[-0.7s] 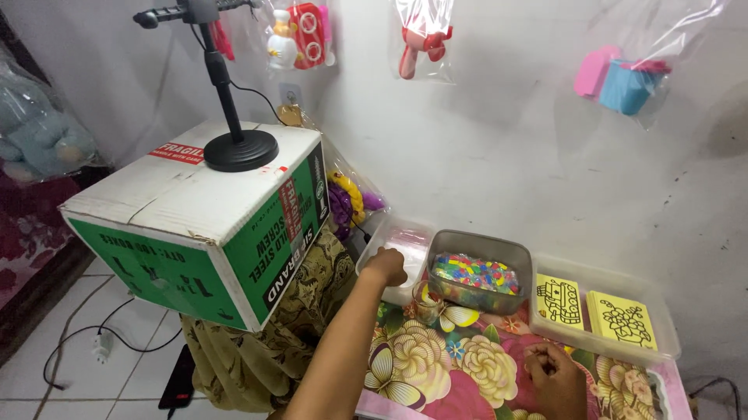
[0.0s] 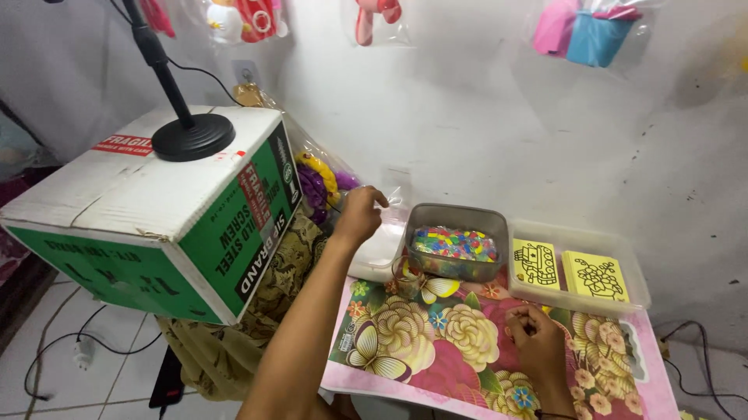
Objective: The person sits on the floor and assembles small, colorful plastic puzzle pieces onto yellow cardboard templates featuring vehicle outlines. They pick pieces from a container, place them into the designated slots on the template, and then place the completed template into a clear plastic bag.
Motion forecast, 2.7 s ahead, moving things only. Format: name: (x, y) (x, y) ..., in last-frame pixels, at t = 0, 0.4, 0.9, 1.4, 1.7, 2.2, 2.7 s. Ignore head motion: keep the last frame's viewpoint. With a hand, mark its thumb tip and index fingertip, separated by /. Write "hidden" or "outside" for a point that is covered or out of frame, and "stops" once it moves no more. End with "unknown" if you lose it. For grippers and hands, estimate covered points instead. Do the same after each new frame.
clear plastic bag: (394, 198) (408, 213) (476, 351) (481, 340) (492, 317) stops
left hand: (377, 211)/(386, 205) (399, 224)/(408, 206) (473, 328)/(488, 312) (463, 339)/(490, 314) (454, 303)/(476, 295) (463, 311)/(465, 318) (463, 314)/(465, 325)
right hand: (509, 315)/(511, 317) (509, 317)/(509, 319) (560, 323)/(516, 314) (505, 340)/(521, 293) (526, 321)/(548, 290) (520, 322)/(528, 302) (540, 322)/(527, 304)

